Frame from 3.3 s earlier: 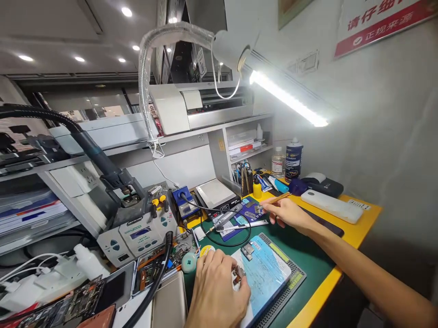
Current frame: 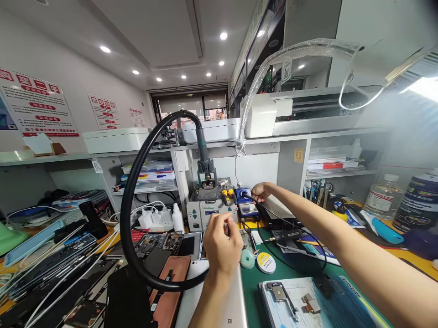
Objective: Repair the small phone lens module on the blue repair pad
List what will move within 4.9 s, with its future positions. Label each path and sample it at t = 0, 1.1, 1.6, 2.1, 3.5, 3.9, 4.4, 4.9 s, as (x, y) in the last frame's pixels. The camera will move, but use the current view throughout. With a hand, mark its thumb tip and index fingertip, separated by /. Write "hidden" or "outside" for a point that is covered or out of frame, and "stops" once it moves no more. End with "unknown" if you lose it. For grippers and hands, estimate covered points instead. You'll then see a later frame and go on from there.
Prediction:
thin piece of solder wire: hidden hidden hidden hidden (297, 251) (315, 262) (316, 268) (316, 268)
left hand: (231, 217)/(232, 217) (248, 237)/(245, 231) (252, 243)/(248, 236) (253, 248)/(250, 238) (296, 246)/(291, 253) (320, 252)/(307, 258) (320, 265)/(314, 269) (317, 261)/(312, 272)
right hand: (244, 193)/(245, 194) (330, 231)/(318, 232) (332, 235)/(319, 235) (329, 234)/(317, 234) (322, 268)/(308, 264) (323, 276)/(319, 284) (322, 271)/(323, 289) (321, 268)/(321, 281)

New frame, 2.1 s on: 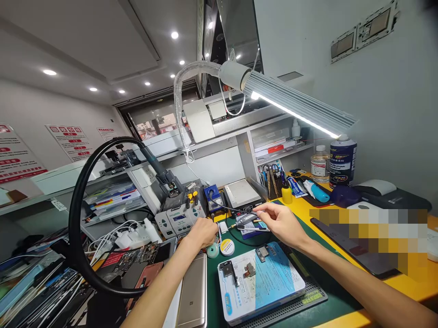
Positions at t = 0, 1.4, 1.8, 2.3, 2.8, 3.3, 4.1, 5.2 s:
thin piece of solder wire: hidden (230, 233) (239, 239) (240, 243) (240, 243) (240, 243) (240, 241) (241, 246)
left hand: (217, 237)/(216, 230) (229, 230)/(226, 236) (238, 230)/(236, 236) (241, 239)/(242, 243) (239, 237)/(240, 246) (240, 238)/(241, 243) (238, 236)/(241, 246) (247, 248)/(244, 261)
right hand: (257, 212)/(254, 214) (243, 241)/(240, 240) (241, 248)/(244, 254) (240, 244)/(245, 256) (240, 242)/(244, 251) (239, 241)/(240, 251) (241, 243)/(244, 253) (240, 242)/(242, 247)

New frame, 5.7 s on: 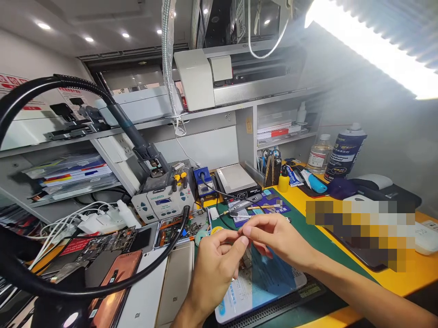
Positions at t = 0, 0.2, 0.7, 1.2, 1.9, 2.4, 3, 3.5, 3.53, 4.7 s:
grey soldering iron: (212, 189) (212, 189) (212, 189) (212, 189) (212, 189) (212, 189) (212, 189) (212, 182) (215, 183) (257, 167)
thin piece of solder wire: (243, 234) (242, 234) (240, 233) (239, 229) (232, 239) (232, 236) (190, 214) hidden hidden hidden
left hand: (249, 236)/(249, 244) (247, 234)/(250, 243) (244, 234)/(244, 239) (236, 232)/(234, 242) (234, 241)/(232, 249) (231, 237)/(231, 246) (183, 208)/(186, 214) (167, 203)/(173, 205) (167, 203)/(173, 205) (172, 204)/(175, 210)
right hand: (244, 230)/(244, 240) (243, 231)/(241, 238) (241, 230)/(242, 236) (243, 225)/(245, 229) (237, 243)/(233, 245) (239, 238)/(233, 239) (235, 232)/(230, 231) (200, 194)/(201, 187) (199, 191)/(200, 184) (267, 158)/(261, 163)

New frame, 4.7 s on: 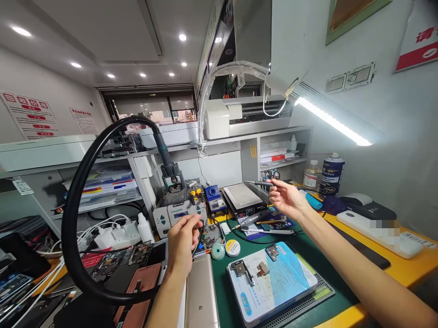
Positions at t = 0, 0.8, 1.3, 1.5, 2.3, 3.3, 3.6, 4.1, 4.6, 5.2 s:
grey soldering iron: (266, 184) (286, 221) (283, 229) (285, 230) (289, 230) stops
thin piece of solder wire: hidden (241, 245) (256, 260) (258, 263) (258, 258) hidden hidden hidden hidden hidden
left hand: (198, 213)/(200, 218) (243, 240)/(241, 250) (255, 257)/(254, 273) (257, 260)/(258, 273) (256, 255)/(258, 269) (256, 257)/(257, 272) stops
right hand: (273, 177)/(269, 180) (283, 219)/(287, 229) (278, 230)/(283, 238) (280, 231)/(282, 235) (281, 236)/(281, 238) (280, 237)/(280, 239) stops

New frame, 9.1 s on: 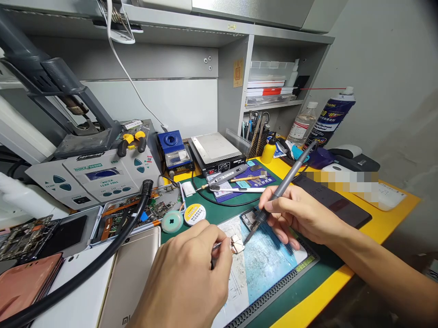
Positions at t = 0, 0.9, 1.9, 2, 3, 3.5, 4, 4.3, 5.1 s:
grey soldering iron: (279, 191) (279, 191) (288, 189) (291, 188) (293, 187) (292, 186) (289, 186) (288, 188) (372, 261)
small lens module with copper flex cable: (237, 244) (237, 244) (237, 244) (237, 244) (237, 244) (237, 244) (242, 253) stops
left hand: (222, 238)/(224, 257) (223, 240)/(223, 256) (199, 282)/(194, 281) (198, 276)/(196, 275) (192, 269)/(191, 272) (204, 268)/(206, 267) (240, 270)/(248, 263) (212, 279)/(217, 279) (259, 276)/(256, 288)
right hand: (262, 206)/(262, 209) (264, 206)/(263, 210) (274, 194)/(278, 201) (274, 194)/(280, 202) (275, 190)/(281, 199) (276, 186)/(280, 193) (278, 182)/(279, 187) (276, 182)/(273, 188) (272, 277)/(252, 236)

